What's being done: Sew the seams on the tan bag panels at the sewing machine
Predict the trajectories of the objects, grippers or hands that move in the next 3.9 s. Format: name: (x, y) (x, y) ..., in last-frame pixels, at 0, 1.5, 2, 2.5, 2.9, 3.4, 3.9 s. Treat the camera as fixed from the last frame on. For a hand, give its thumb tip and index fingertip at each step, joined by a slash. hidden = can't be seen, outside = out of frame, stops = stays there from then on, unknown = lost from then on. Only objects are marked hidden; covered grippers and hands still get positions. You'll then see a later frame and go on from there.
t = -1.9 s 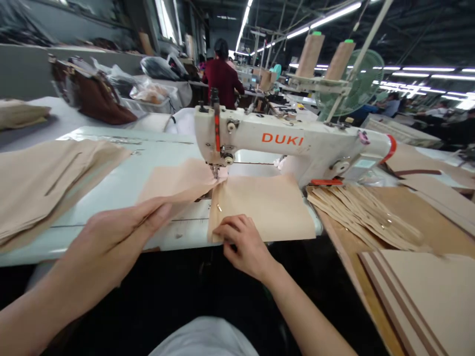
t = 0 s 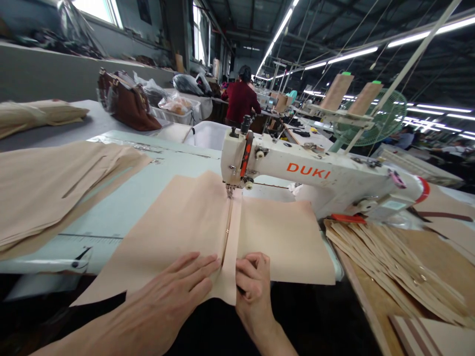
tan bag panel with zipper: (219, 242) (220, 212) (219, 209) (220, 211) (218, 200) (216, 184) (218, 179)
left hand: (176, 299)/(221, 284) (217, 250)/(231, 242) (216, 252)/(232, 224) (213, 271)/(231, 227) (219, 252)/(232, 216) (223, 234)/(235, 203) (224, 223)/(235, 196)
right hand: (232, 268)/(224, 283) (235, 223)/(221, 213) (234, 203)/(233, 199) (237, 192)/(236, 188) (241, 205)/(231, 201) (243, 205)/(230, 199) (245, 204)/(233, 201)

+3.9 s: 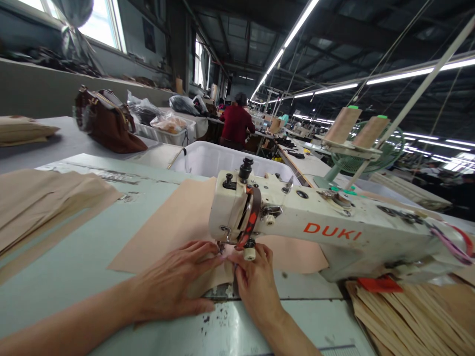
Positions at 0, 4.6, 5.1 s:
tan bag panel with zipper: (206, 229) (263, 260) (264, 262)
left hand: (211, 312)/(230, 256) (210, 254)/(222, 252) (210, 257)/(221, 254)
right hand: (243, 265)/(227, 262) (274, 245)/(285, 249) (275, 253)/(291, 256)

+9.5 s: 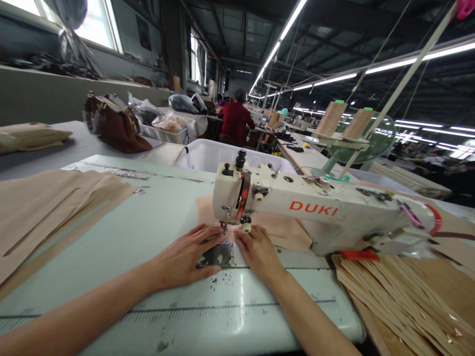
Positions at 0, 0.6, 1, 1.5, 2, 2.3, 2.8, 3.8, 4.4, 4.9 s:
tan bag panel with zipper: (258, 226) (268, 311) (272, 338) (269, 321) (270, 315) (268, 312) (270, 309) (270, 320) (267, 297) (256, 273)
left hand: (218, 267)/(230, 235) outside outside outside outside outside outside (215, 355)/(222, 350) (224, 303)/(231, 260) (217, 291)/(230, 249)
right hand: (243, 238)/(237, 231) (244, 325)/(228, 321) outside/(223, 337) outside outside outside outside outside outside unknown

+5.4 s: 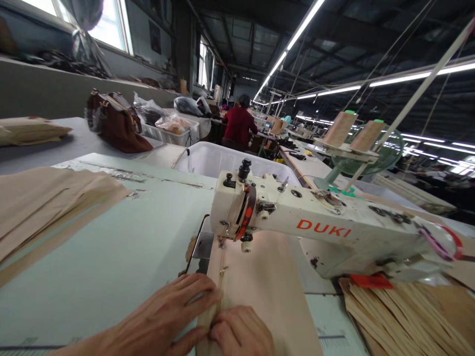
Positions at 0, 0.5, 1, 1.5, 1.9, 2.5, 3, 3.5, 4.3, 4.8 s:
tan bag panel with zipper: (256, 292) (256, 294) (253, 304) (259, 282) (257, 272) (254, 257) (252, 257) (254, 261) (235, 317) (245, 299)
left hand: (197, 330)/(221, 298) (201, 316)/(227, 293) (198, 322)/(228, 301) (198, 326)/(232, 302) (204, 302)/(227, 282) (208, 277)/(230, 255) (208, 271)/(230, 253) (212, 271)/(232, 256) (205, 284)/(222, 259) (206, 279)/(223, 254)
right hand: (222, 321)/(215, 341) (229, 266)/(223, 259) (228, 248)/(228, 254) (230, 288)/(218, 278) (230, 276)/(218, 268) (233, 262)/(222, 251) (235, 260)/(225, 246) (236, 255)/(230, 243) (239, 267)/(221, 256) (232, 270)/(222, 250)

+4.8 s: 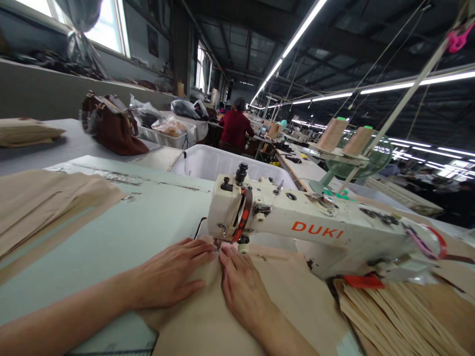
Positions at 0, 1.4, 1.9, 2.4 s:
tan bag panel with zipper: (241, 302) (180, 340) outside hidden
right hand: (229, 273)/(219, 253) (280, 290)/(282, 274) (243, 319)/(246, 319) outside

